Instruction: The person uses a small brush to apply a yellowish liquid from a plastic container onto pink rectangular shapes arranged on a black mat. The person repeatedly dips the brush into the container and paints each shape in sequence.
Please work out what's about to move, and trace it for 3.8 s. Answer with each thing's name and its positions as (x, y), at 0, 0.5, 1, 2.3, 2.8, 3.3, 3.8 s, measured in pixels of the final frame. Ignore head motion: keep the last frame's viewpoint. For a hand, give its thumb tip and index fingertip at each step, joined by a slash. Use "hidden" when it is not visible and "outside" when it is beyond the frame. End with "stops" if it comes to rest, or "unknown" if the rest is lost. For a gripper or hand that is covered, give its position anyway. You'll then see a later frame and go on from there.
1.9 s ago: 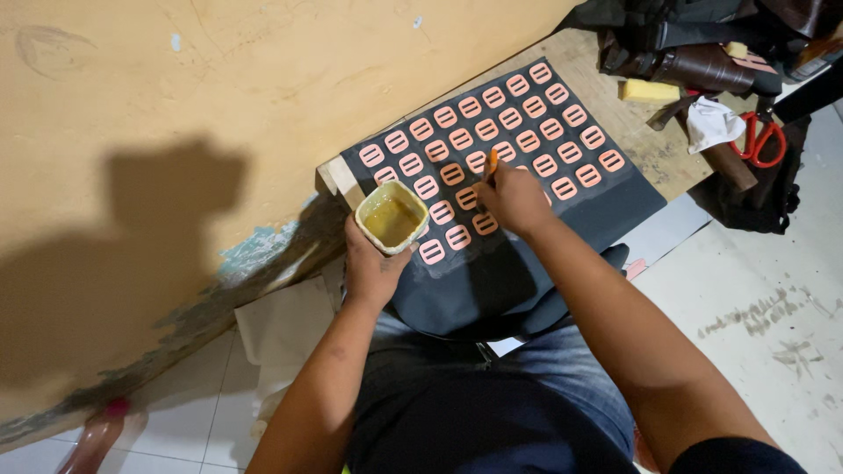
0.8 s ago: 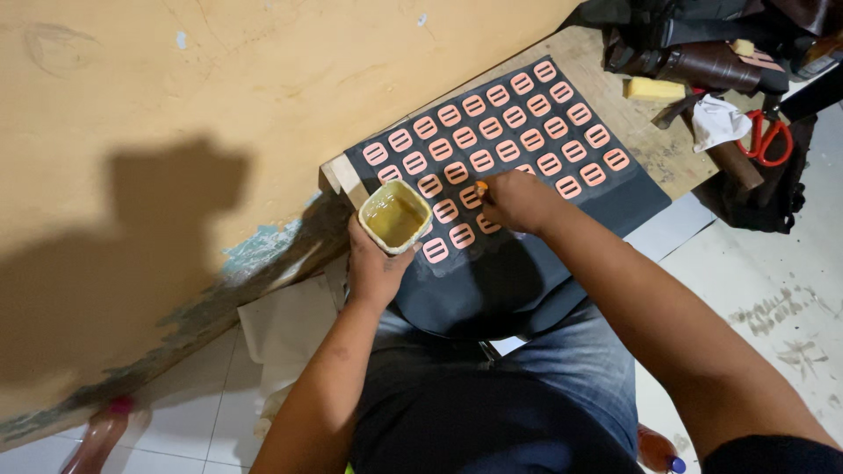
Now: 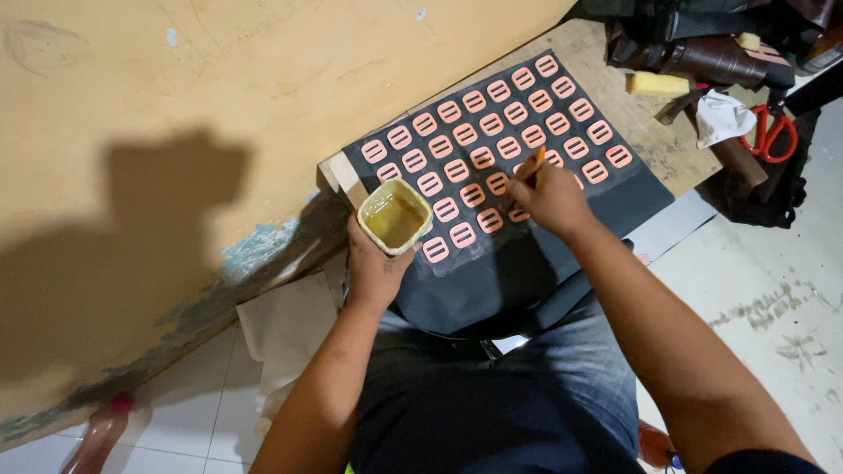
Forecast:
small orange-handled brush: (524, 175) (511, 230) (502, 222) (500, 207) (481, 198) (473, 180) (492, 211)
left hand: (418, 244)/(366, 205) (417, 244)/(369, 208) (417, 244)/(366, 208) (419, 246)/(362, 214) (417, 253)/(356, 221) stops
right hand: (509, 186)/(521, 184) (496, 237)/(505, 232) (483, 229)/(493, 227) (483, 217)/(488, 215) (460, 211)/(472, 208) (457, 194)/(475, 191) (475, 225)/(488, 222)

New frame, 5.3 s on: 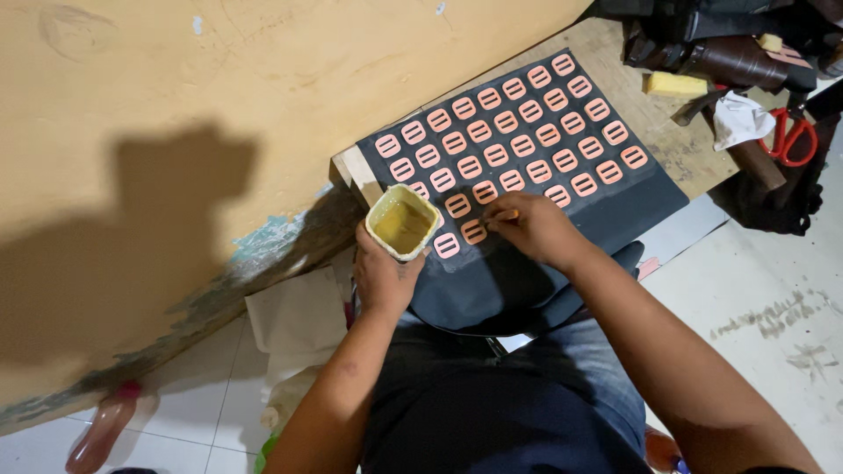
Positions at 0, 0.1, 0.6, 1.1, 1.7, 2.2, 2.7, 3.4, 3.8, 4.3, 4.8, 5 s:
small orange-handled brush: (501, 216) (493, 225) (480, 216) (498, 211) (508, 215) (500, 224) (487, 184) (484, 150) (458, 193) (466, 172) (480, 207) (475, 203)
right hand: (492, 228)/(489, 216) (487, 229)/(482, 221) (476, 229)/(469, 222) (491, 222)/(490, 218) (499, 219)/(498, 218) (489, 229)/(487, 222) (470, 190)/(480, 188) (462, 162)/(482, 167) (441, 199)/(452, 197) (455, 186)/(460, 178) (464, 209)/(483, 209) (456, 208)/(470, 219)

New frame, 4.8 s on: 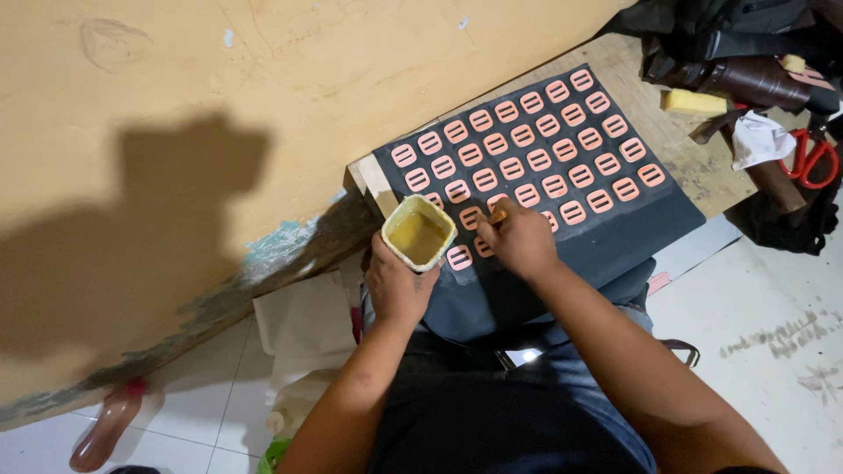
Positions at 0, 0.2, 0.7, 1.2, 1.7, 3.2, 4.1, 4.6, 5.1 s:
small orange-handled brush: (493, 219) (488, 214) (498, 195) (483, 206) (498, 172) (467, 183) (479, 192) (476, 171) (482, 159)
right hand: (477, 219)/(496, 220) (469, 219)/(482, 230) (484, 206)/(486, 204) (470, 221)/(468, 211) (482, 179)/(483, 182) (454, 195)/(466, 191) (461, 194)/(478, 196) (460, 180)/(468, 176) (466, 175)/(476, 179)

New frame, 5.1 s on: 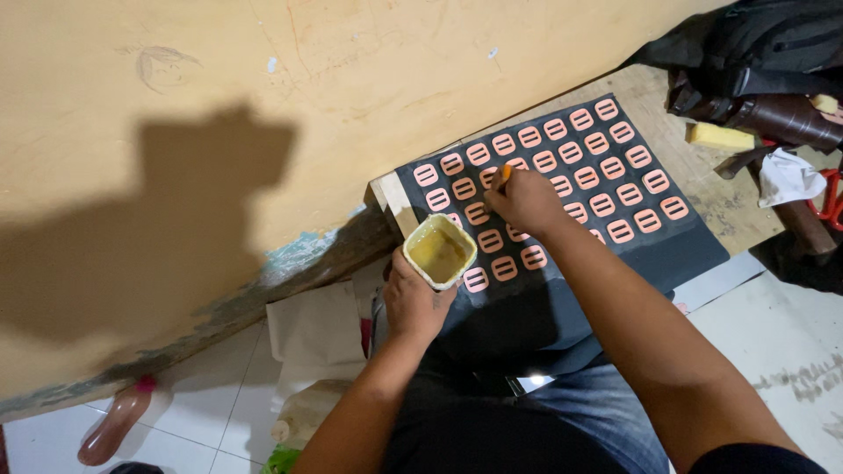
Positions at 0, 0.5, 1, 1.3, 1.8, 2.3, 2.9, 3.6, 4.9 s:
square plastic container of yellowish liquid: (440, 252) (440, 251) (440, 250) (440, 250) (441, 250) (439, 250) (448, 256) (478, 260) (609, 247)
small orange-handled brush: (502, 180) (500, 168) (506, 181) (509, 186) (487, 206) (511, 194) (535, 212) (541, 279) (543, 170)
left hand: (460, 279)/(404, 244) (459, 280)/(403, 246) (461, 280)/(405, 245) (461, 280)/(404, 245) (459, 280)/(407, 245) (461, 280)/(404, 245) (454, 286)/(405, 240) (480, 295)/(437, 242) (436, 231)/(411, 205)
right hand: (485, 196)/(495, 200) (480, 181)/(495, 187) (482, 190)/(498, 194) (487, 191)/(496, 197) (471, 217)/(478, 211) (496, 196)/(503, 202) (523, 220)/(522, 211) (533, 288)/(542, 281) (533, 166)/(532, 171)

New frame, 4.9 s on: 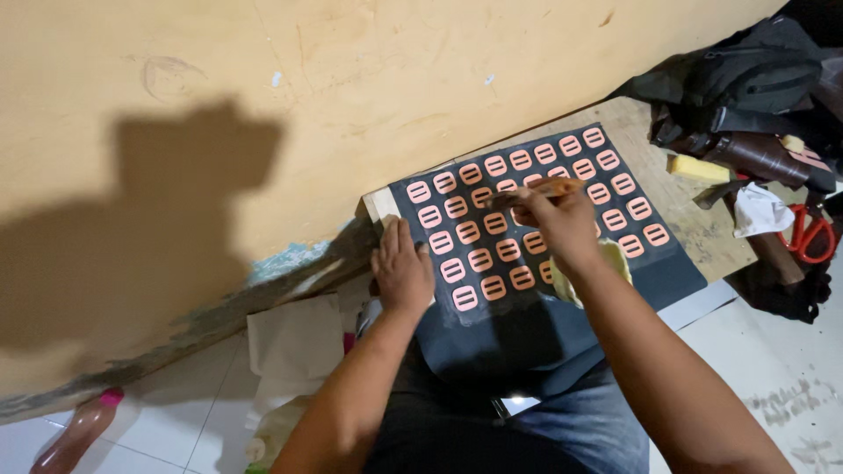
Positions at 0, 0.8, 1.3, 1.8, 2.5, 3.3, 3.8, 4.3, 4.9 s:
small orange-handled brush: (533, 192) (478, 182) (475, 158) (468, 191) (483, 204) (455, 192) (470, 194) (470, 197) (495, 185)
right hand: (524, 188)/(522, 193) (460, 186)/(471, 188) (458, 164)/(477, 167) (456, 204)/(469, 201) (465, 202)/(477, 214) (449, 205)/(457, 198) (458, 210)/(462, 203) (456, 208)/(467, 206) (475, 193)/(485, 201)

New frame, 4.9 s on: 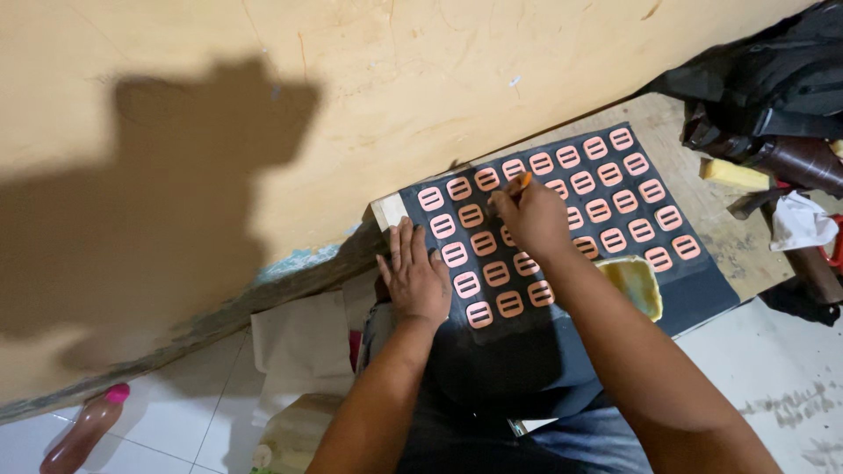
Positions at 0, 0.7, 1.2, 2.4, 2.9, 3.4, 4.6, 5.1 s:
small orange-handled brush: (512, 188) (511, 172) (493, 220) (471, 205) (471, 198) (477, 191) (688, 349) (643, 281)
left hand: (434, 255)/(419, 227) (434, 256)/(417, 227) (435, 256)/(418, 227) (436, 253)/(400, 223) stops
right hand: (491, 197)/(501, 204) (491, 178)/(505, 188) (473, 218)/(488, 230) (474, 218)/(474, 205) (460, 216)/(465, 209) (466, 201)/(471, 199) (701, 345)/(678, 339) (636, 283)/(642, 274)

